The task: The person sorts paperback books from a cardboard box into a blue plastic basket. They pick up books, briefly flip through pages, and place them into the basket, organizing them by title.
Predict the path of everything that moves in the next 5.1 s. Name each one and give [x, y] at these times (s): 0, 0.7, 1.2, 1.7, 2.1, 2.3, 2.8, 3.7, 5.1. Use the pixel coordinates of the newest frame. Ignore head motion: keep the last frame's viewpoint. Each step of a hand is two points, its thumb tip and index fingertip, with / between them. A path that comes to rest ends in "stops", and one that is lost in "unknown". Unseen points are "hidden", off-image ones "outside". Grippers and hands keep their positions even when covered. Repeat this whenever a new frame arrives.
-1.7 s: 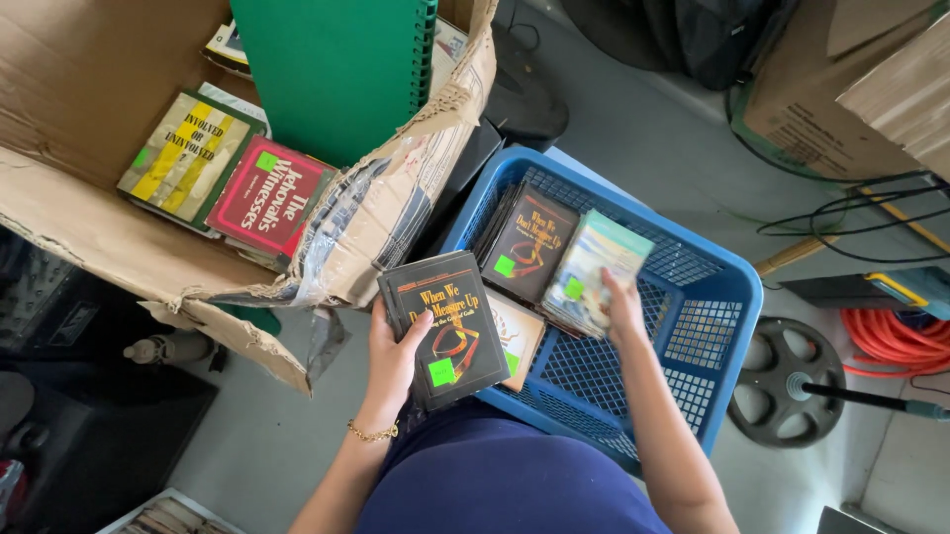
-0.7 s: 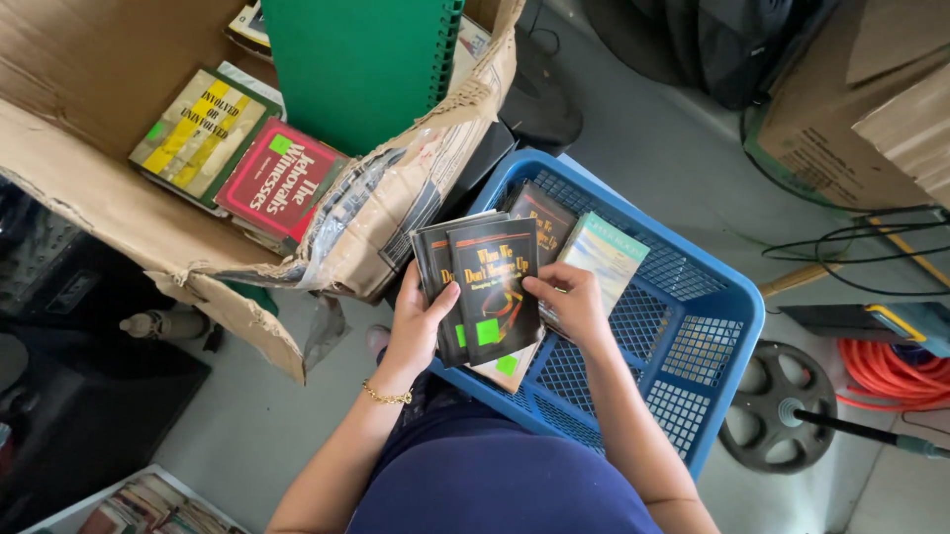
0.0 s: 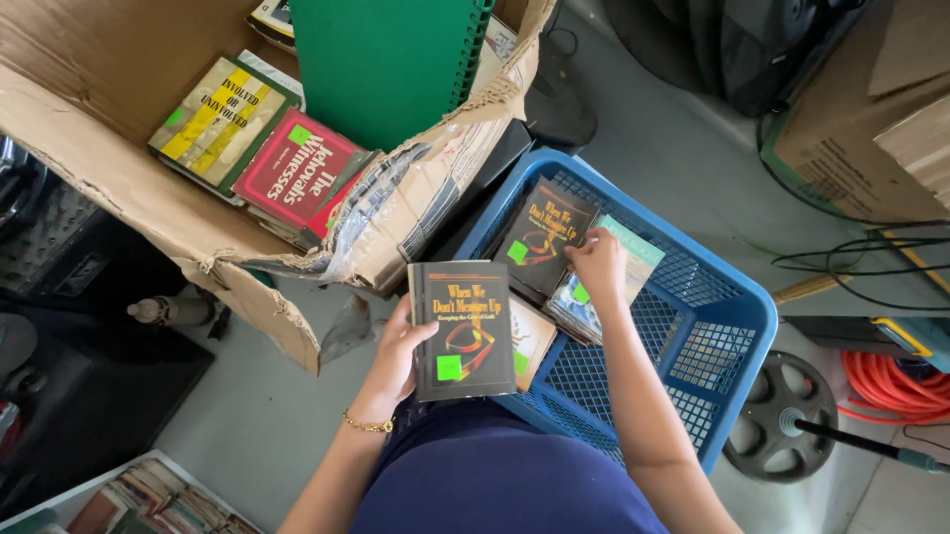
black When We Don't Measure Up booklet: [465, 329] [550, 247] [547, 239] [560, 223] [560, 223] hidden hidden hidden hidden
black When We Don't Measure Up booklet: hidden [471, 299] [466, 303] [476, 290] [559, 240] [549, 243] [556, 226] hidden hidden
black When We Don't Measure Up booklet: hidden hidden hidden [423, 275] [463, 289] [464, 297] [480, 284] [533, 262] [536, 241]
How Do You Live the Christian Life booklet: hidden hidden hidden hidden hidden hidden hidden [488, 286] [453, 279]
white and blue Ezekiel booklet: hidden hidden hidden hidden hidden hidden hidden [446, 290] [393, 282]
left hand: [446, 323]/[432, 286] [455, 292]/[438, 260] [457, 299]/[434, 268] [466, 291]/[440, 259] [455, 290]/[437, 257] [445, 302]/[434, 263] [476, 298]/[463, 272] [459, 293]/[439, 246] [412, 296]/[390, 259]
right hand: [566, 253]/[584, 241] [563, 230]/[577, 230] [561, 233]/[594, 212] [530, 223]/[511, 220] [595, 225]/[598, 225] [581, 233]/[593, 235] [495, 277]/[514, 246] [572, 246]/[573, 250] [537, 205]/[557, 186]

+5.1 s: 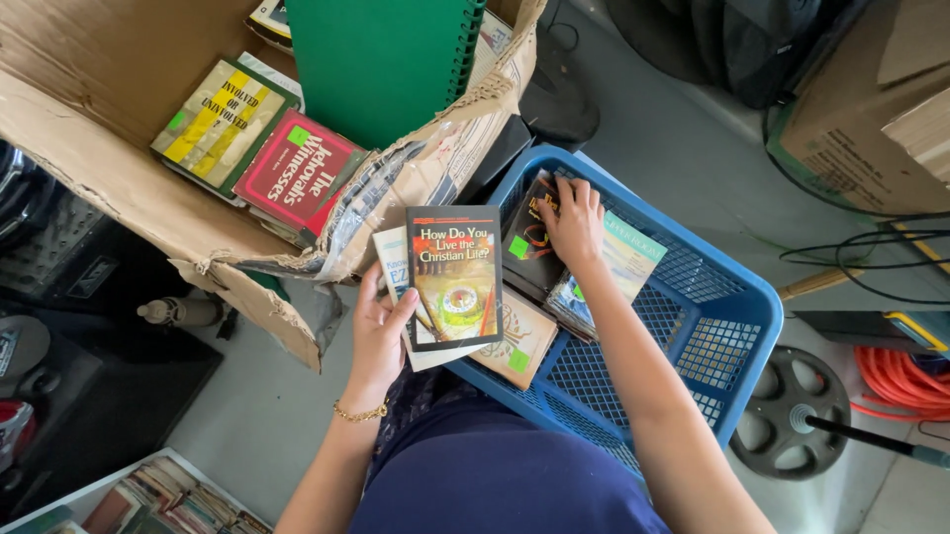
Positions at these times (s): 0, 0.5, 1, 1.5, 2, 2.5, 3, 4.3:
black When We Don't Measure Up booklet: [537, 237] [532, 241] [543, 235] [544, 236] [536, 252] [568, 229] [568, 229] hidden
How Do You Live the Christian Life booklet: [454, 277] [456, 278] [460, 277] [465, 282] [466, 280] [507, 288] [497, 296] outside
white and blue Ezekiel booklet: [395, 282] [396, 281] [400, 279] [406, 280] [407, 282] [446, 300] [282, 326] hidden
left hand: [413, 295]/[391, 258] [415, 294]/[396, 259] [418, 291]/[400, 259] [422, 292]/[406, 262] [424, 295]/[407, 259] [443, 303]/[434, 262] [239, 358]/[228, 303] [23, 123]/[59, 110]
right hand: [538, 202]/[558, 182] [520, 203]/[533, 187] [566, 194]/[540, 180] [566, 192]/[547, 173] [515, 215]/[535, 187] [530, 265]/[536, 260] [511, 267]/[487, 254] [239, 156]/[243, 136]

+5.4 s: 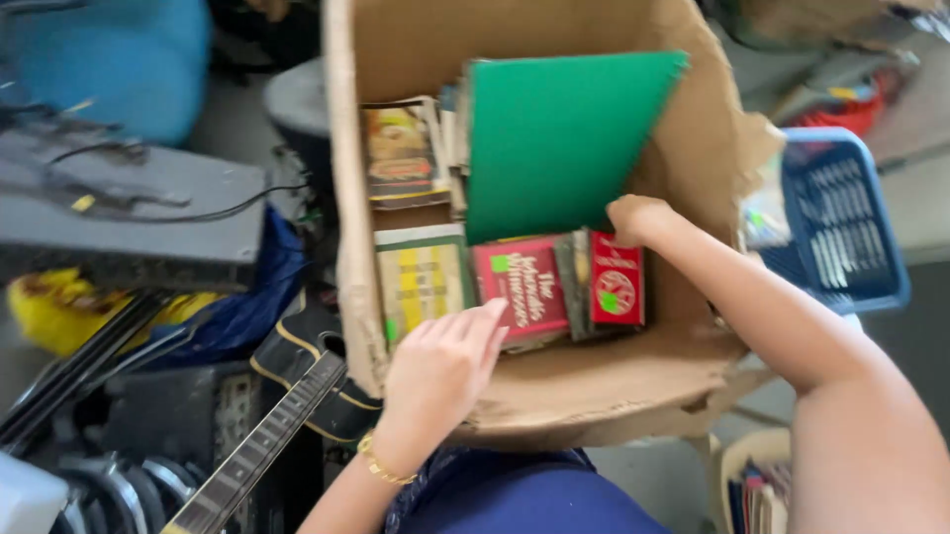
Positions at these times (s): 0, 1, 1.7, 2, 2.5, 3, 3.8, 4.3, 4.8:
red Partners in Growing booklet: [616, 279] [616, 279] [616, 279] hidden hidden hidden hidden [830, 469] [849, 387]
stack of Heart of Contentment booklets: [573, 282] [573, 282] [606, 278] [658, 272] [629, 280] [654, 253] [878, 530] [840, 441] [842, 363]
left hand: [500, 329]/[493, 298] [487, 330]/[483, 294] [500, 328]/[504, 296] [507, 330]/[509, 300] [510, 331]/[515, 300] [485, 319]/[484, 282] outside/[811, 433] [841, 377]/[859, 411] [870, 338]/[877, 314]
right hand: [621, 240]/[627, 229] [562, 281]/[587, 204] [587, 261]/[604, 200] [639, 255]/[677, 204] [589, 265]/[618, 229] [643, 238]/[688, 177] outside/[891, 425] [843, 476]/[889, 422] [851, 400]/[804, 372]

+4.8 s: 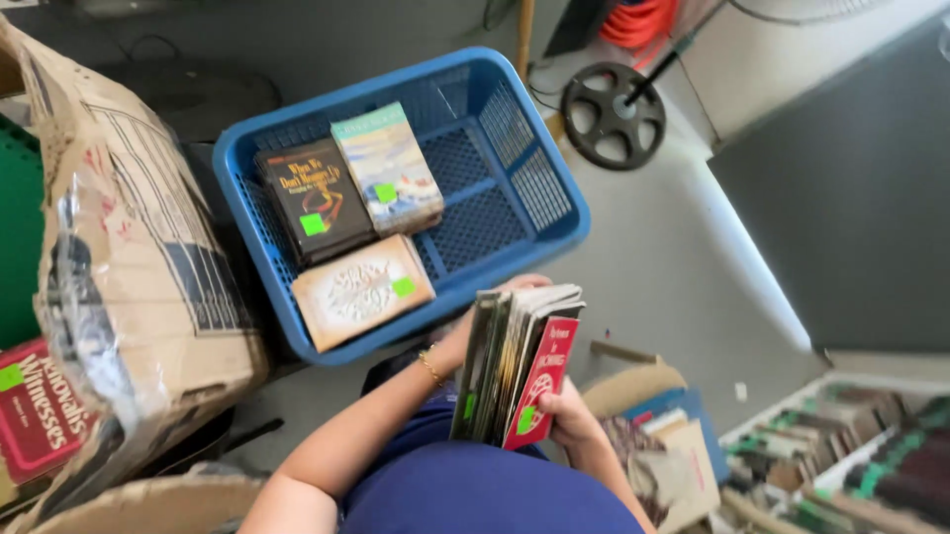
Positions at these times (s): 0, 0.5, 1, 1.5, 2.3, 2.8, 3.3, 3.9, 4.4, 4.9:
red Partners in Growing booklet: [540, 383] [498, 239] [414, 331] [331, 362] [383, 248] [385, 264] [420, 161] [329, 287] stops
black When We Don't Measure Up booklet: hidden [457, 197] hidden hidden [336, 235] [341, 297] [388, 301] [365, 301] [395, 250] [349, 176]
stack of Heart of Contentment booklets: [499, 365] [469, 226] [412, 302] [344, 330] [356, 255] [349, 286] [371, 295] [347, 302] [390, 316] [379, 364]
left hand: [533, 323]/[546, 286] [493, 247]/[468, 227] [388, 330]/[397, 311] [318, 365]/[314, 335] [369, 262]/[360, 256] [353, 287]/[343, 281] [369, 302]/[352, 293] [352, 316]/[335, 309] [381, 311]/[361, 306] [370, 384]/[360, 376]
right hand: [541, 399]/[521, 364] [507, 271]/[505, 234] [510, 228]/[480, 216] [452, 152]/[450, 144] [405, 254]/[406, 205] [413, 249]/[420, 239] [462, 186]/[448, 167] [398, 305]/[386, 248] [430, 220]/[435, 219] [390, 182]/[393, 166]

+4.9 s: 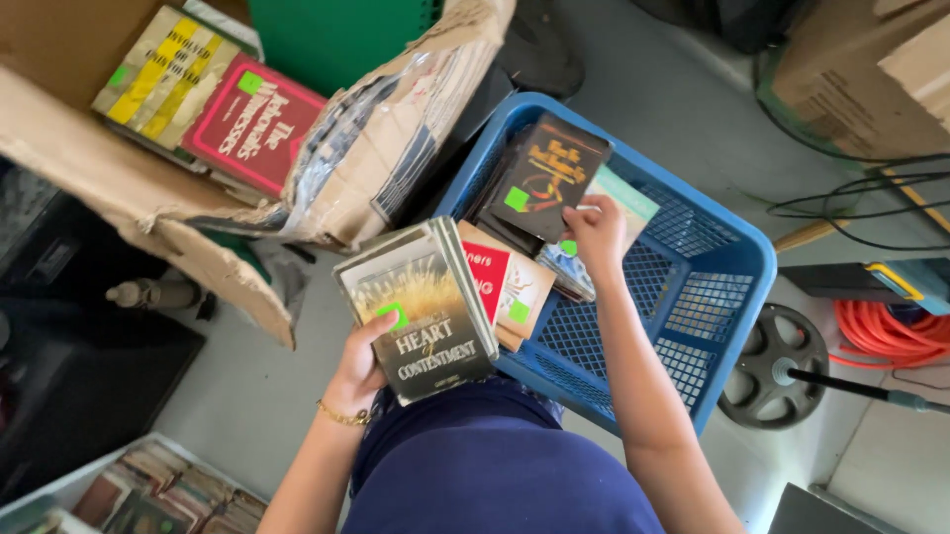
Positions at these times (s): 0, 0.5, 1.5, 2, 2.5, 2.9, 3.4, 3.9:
stack of Heart of Contentment booklets: [419, 311] [441, 286] [460, 293] [484, 298] [662, 318] [626, 314] [625, 316] [643, 325]
left hand: [399, 318]/[399, 304] [393, 275]/[419, 273] [443, 297]/[444, 281] [476, 292]/[457, 255] [550, 293]/[542, 254] [495, 226]/[490, 163] [489, 207]/[482, 182] [585, 307]/[592, 292]
right hand: [569, 211]/[583, 204] [541, 215]/[557, 187] [559, 263]/[558, 212] [512, 320]/[555, 242] [645, 318]/[705, 300] [615, 314]/[662, 296] [639, 289]/[680, 270] [639, 317]/[674, 288]

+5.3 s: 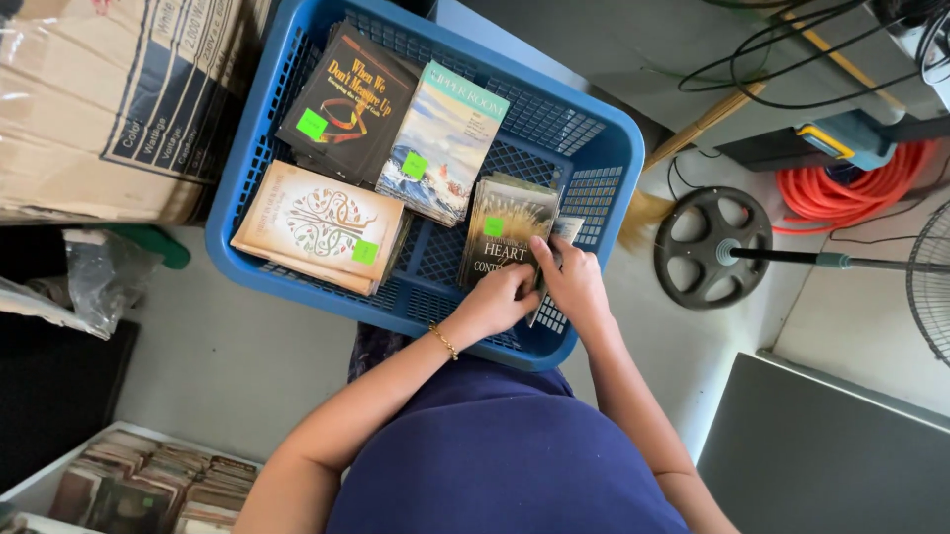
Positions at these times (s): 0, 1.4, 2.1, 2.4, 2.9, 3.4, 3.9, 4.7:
black When We Don't Measure Up booklet: [347, 107] [347, 107] [347, 107] [347, 107] [347, 107] [347, 107] [347, 107] [310, 102]
stack of Heart of Contentment booklets: [506, 237] [193, 108] [193, 108] [193, 108] [193, 108] [193, 108] [460, 255] [395, 225]
dark Celebrating Creation booklet: [555, 258] [279, 206] outside outside outside hidden hidden hidden
left hand: [537, 300]/[524, 299] [92, 314]/[109, 232] outside outside outside [161, 301]/[185, 267] [447, 283]/[443, 260] [280, 117]/[278, 123]
right hand: [532, 241]/[541, 247] [313, 162]/[294, 150] outside outside outside [431, 151]/[439, 130] [445, 192]/[443, 162] [329, 88]/[302, 45]

